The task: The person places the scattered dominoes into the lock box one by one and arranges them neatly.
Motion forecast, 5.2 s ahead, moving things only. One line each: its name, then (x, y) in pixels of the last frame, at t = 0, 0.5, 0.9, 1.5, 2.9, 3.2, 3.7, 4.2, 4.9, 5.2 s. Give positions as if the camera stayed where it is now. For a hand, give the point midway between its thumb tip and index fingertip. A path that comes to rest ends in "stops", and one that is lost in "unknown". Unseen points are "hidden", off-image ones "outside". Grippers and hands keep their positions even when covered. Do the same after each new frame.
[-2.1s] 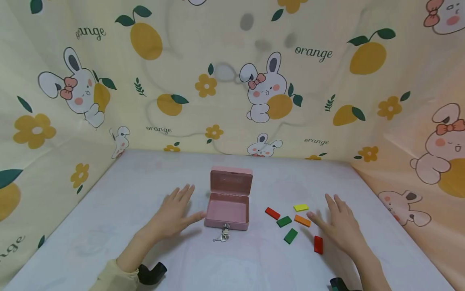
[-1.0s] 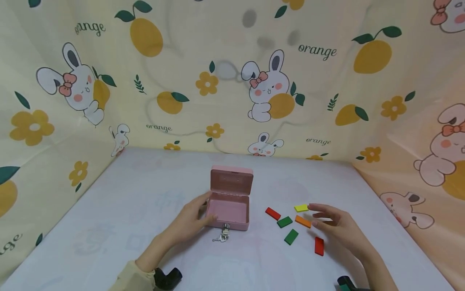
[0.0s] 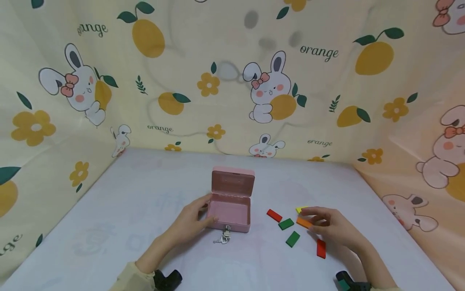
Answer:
orange domino: (304, 223) (305, 224) (305, 224) (305, 226) (304, 225) (302, 220) (293, 214) (282, 214) (266, 213) (259, 212)
right hand: (308, 219) (308, 222) (309, 222) (309, 223) (308, 224) (306, 218) (297, 211) (286, 212) (270, 212) (264, 211)

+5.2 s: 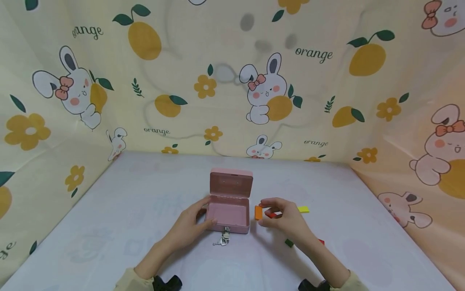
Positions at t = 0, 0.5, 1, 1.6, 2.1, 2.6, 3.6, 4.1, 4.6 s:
orange domino: (258, 213) (245, 207) (229, 208) (216, 208) (211, 212) stops
right hand: (262, 211) (249, 207) (234, 207) (221, 207) stops

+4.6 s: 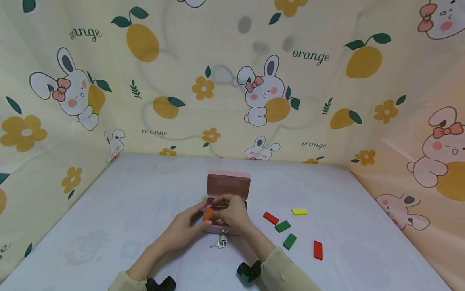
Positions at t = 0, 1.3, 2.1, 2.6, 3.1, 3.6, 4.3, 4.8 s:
right hand: (216, 210) (224, 205) (271, 204) (288, 211) (291, 219) (289, 222) (287, 222) (285, 223)

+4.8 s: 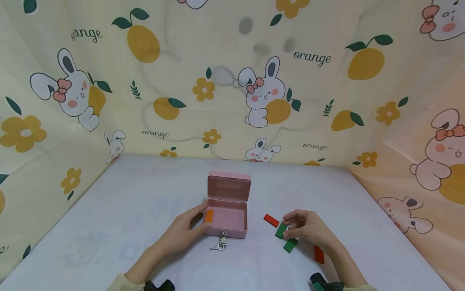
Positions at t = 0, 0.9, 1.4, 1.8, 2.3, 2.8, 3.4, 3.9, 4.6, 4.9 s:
green domino: (281, 230) (280, 231) (280, 231) (279, 231) (280, 232) (280, 228) (278, 225) (266, 221) (244, 215) (237, 212)
right hand: (286, 225) (283, 229) (282, 229) (282, 229) (282, 228) (283, 225) (281, 223) (270, 221) (248, 214) (241, 212)

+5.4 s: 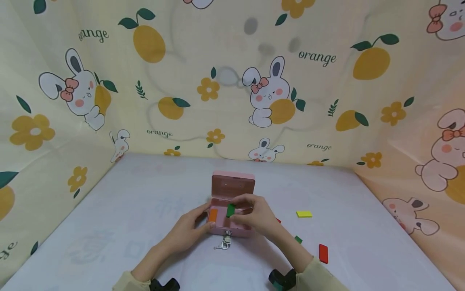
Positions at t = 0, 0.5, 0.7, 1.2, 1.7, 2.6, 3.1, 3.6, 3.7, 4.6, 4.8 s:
green domino: (230, 211) (222, 211) (220, 212) stops
right hand: (234, 210) (226, 211) (225, 211) (224, 213) (223, 215) (224, 213) stops

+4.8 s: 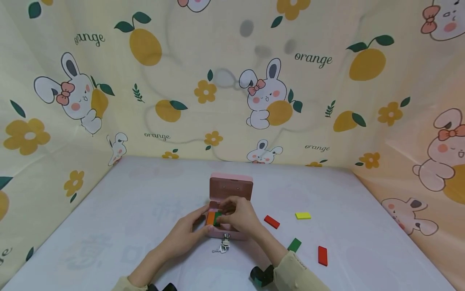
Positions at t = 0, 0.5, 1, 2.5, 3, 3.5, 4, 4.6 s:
right hand: (222, 213) (230, 214) (282, 221) (299, 243) stops

